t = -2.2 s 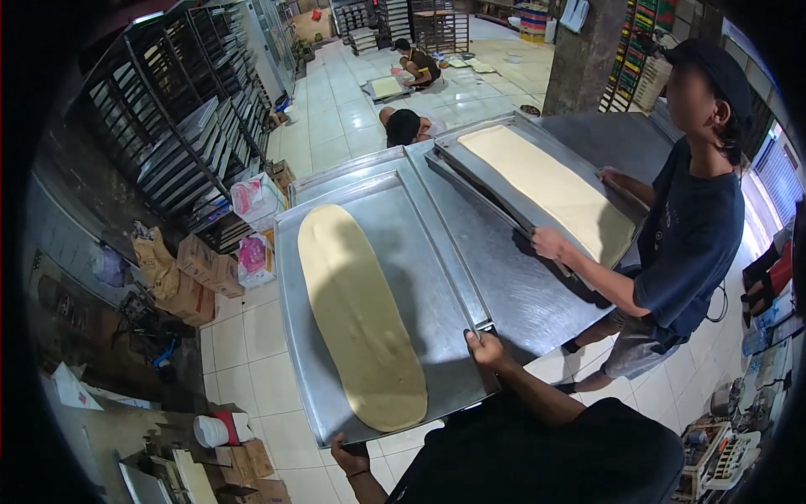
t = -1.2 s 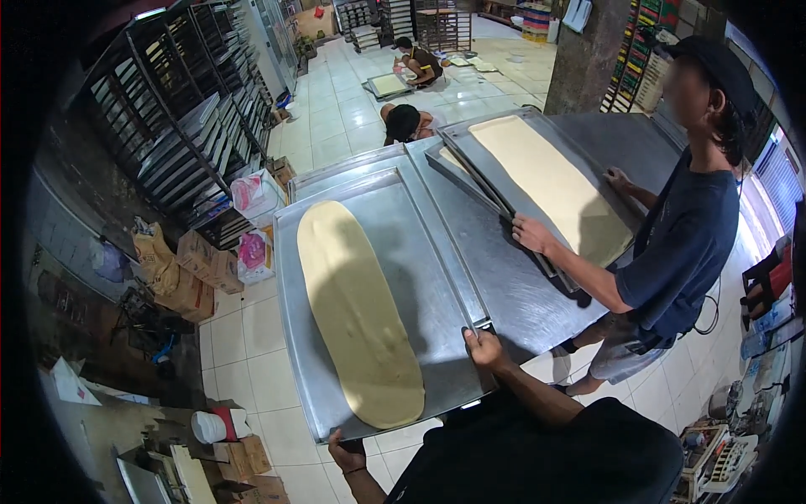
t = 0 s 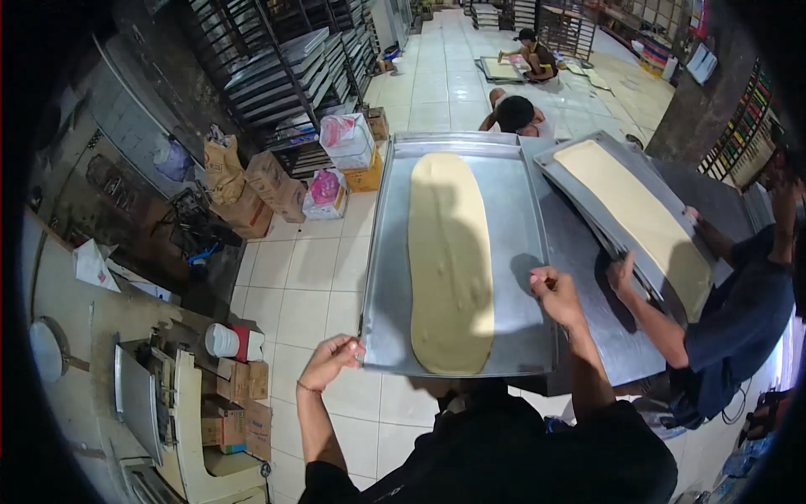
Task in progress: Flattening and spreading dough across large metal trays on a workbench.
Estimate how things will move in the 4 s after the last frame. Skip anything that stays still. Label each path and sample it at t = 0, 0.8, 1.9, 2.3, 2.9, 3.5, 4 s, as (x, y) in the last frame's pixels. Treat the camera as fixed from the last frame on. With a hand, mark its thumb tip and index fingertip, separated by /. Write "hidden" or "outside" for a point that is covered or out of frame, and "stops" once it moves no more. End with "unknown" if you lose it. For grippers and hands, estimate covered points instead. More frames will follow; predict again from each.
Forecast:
pale yellow dough sheet: (450, 262) (449, 264) (453, 249) (456, 247) (446, 246) (454, 241) (454, 250)
left hand: (357, 345)/(365, 347) (433, 175)/(420, 178) (415, 156)/(405, 161) (412, 157)/(408, 162) (413, 162)/(409, 152) (424, 188)/(410, 185) (414, 168)/(413, 178)
right hand: (536, 277)/(534, 278) (453, 171)/(463, 179) (503, 156)/(507, 156) (464, 163)/(470, 164) (455, 159)/(460, 159) (485, 189)/(496, 191) (520, 175)/(518, 188)

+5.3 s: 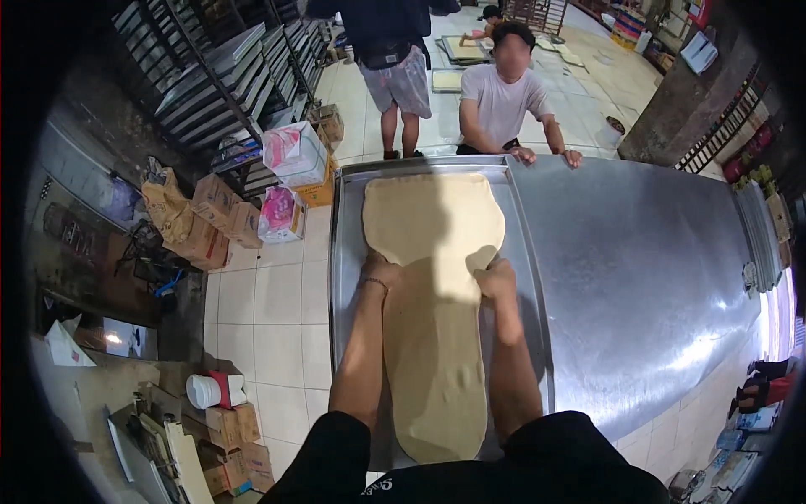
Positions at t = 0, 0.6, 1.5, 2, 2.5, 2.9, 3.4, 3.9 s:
pale yellow dough sheet: (433, 312) (434, 319) (435, 320) (433, 316) (436, 321) (434, 317) (435, 317) (436, 331)
left hand: (394, 267)/(384, 266) (370, 274)/(359, 270) (386, 328)/(362, 320) (369, 288)/(375, 301) (373, 325)/(356, 314) (370, 236)/(355, 235) (361, 244)/(355, 232) (393, 384)/(367, 373)
right hand: (477, 276)/(492, 273) (509, 282)/(520, 273) (482, 328)/(500, 318) (495, 305)/(488, 311) (506, 325)/(511, 314) (499, 240)/(503, 234) (503, 252)/(503, 239) (481, 381)/(495, 377)

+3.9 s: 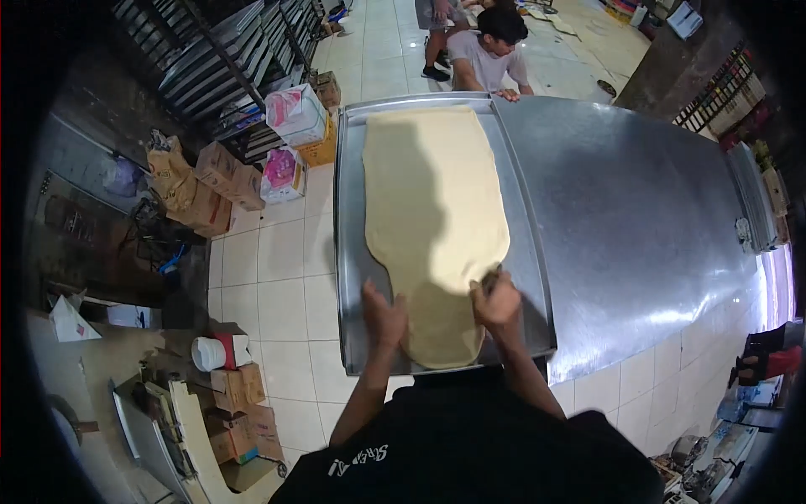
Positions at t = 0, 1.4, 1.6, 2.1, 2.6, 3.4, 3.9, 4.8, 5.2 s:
pale yellow dough sheet: (436, 234) (439, 244) (436, 241) (439, 254) (439, 255) (436, 249) (438, 245) (437, 240) (440, 237)
left hand: (396, 293)/(371, 282) (414, 313)/(406, 314) (413, 299)/(399, 308) (377, 343)/(367, 343) (369, 358)/(363, 353) (405, 357)/(391, 334) (375, 285)/(361, 277) (374, 192)/(362, 194) (368, 211)/(359, 215)
right hand: (481, 286)/(494, 283) (497, 311)/(491, 323) (486, 299)/(491, 307) (537, 317)/(546, 321) (536, 330)/(540, 328) (481, 336)/(487, 327) (467, 281)/(474, 278) (486, 178)/(497, 185) (497, 207)/(511, 203)

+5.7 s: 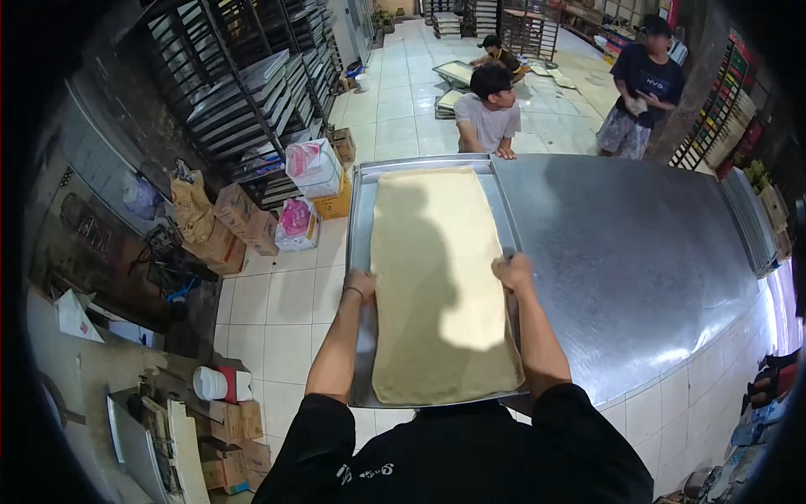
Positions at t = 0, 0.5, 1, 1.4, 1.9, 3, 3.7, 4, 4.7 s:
large metal baking tray lined with dough: (440, 281) (440, 281) (440, 281) (447, 285) (474, 303) (638, 297) (637, 306) (642, 308) (650, 319)
pale yellow dough sheet: (440, 285) (435, 287) (440, 286) (443, 290) (479, 309) (650, 298) (649, 305) (659, 305) (667, 311)
empty metal baking tray: hidden hidden hidden hidden hidden (494, 289) (404, 272) (455, 271) (455, 271)
left hand: (369, 270)/(366, 274) (381, 305)/(375, 314) (388, 326)/(369, 309) (365, 320)/(345, 312) (377, 331)/(375, 335) (551, 366)/(545, 366) (368, 390)/(366, 387) (559, 307)/(551, 293) (580, 283)/(576, 280)
right hand: (500, 257)/(506, 256) (495, 299)/(504, 287) (506, 323)/(516, 306) (504, 388)/(508, 395) (510, 386)/(523, 384) (663, 366)/(654, 382) (679, 369)/(676, 374) (703, 331)/(702, 332) (696, 297)/(693, 292)

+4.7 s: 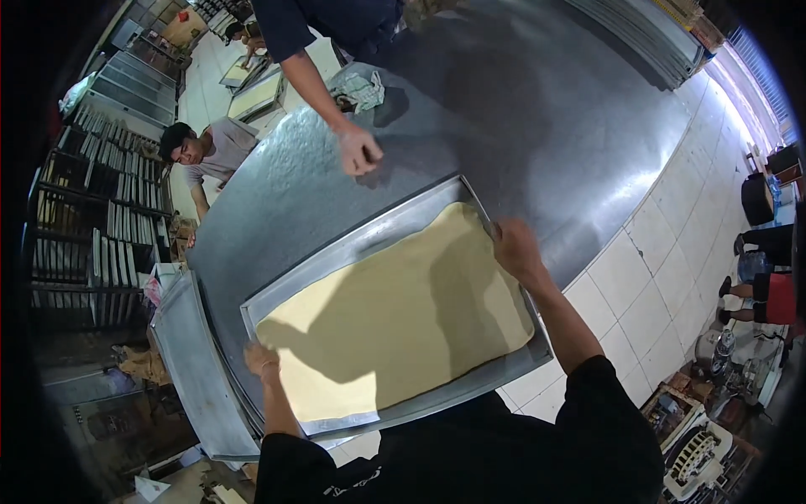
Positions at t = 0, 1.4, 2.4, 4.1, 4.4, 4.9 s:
large metal baking tray lined with dough: (397, 318) (383, 323) (391, 315) (349, 319) (360, 302) (391, 323)
pale yellow dough sheet: (397, 318) (387, 323) (377, 327) (342, 335) (353, 319) (380, 344)
left hand: (272, 336)/(271, 332) (383, 244)/(381, 238) (283, 356)/(274, 346) (442, 427)/(441, 430) (366, 421)/(369, 418) (296, 410)/(297, 406)
right hand: (495, 235)/(489, 226) (403, 258)/(407, 228) (311, 311)/(300, 281) (367, 374)/(363, 358) (405, 393)/(399, 382) (485, 392)/(477, 388)

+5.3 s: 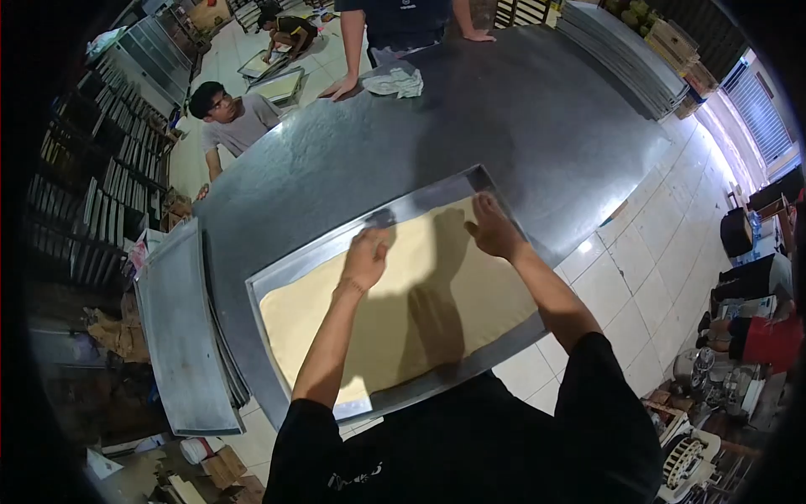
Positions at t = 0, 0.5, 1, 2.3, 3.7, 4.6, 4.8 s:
pale yellow dough sheet: (397, 302) (404, 291) (396, 289) (386, 297) (377, 294) (383, 295) (386, 298)
left hand: (379, 249)/(386, 236) (444, 208)/(439, 203) (392, 214)/(385, 209) (286, 278)/(279, 271) unknown
right hand: (472, 228)/(477, 202) (454, 214)/(456, 189) (426, 223)/(425, 198) (330, 286)/(324, 254) (311, 372)/(298, 353) (324, 417)/(317, 396) (395, 369)/(400, 339)

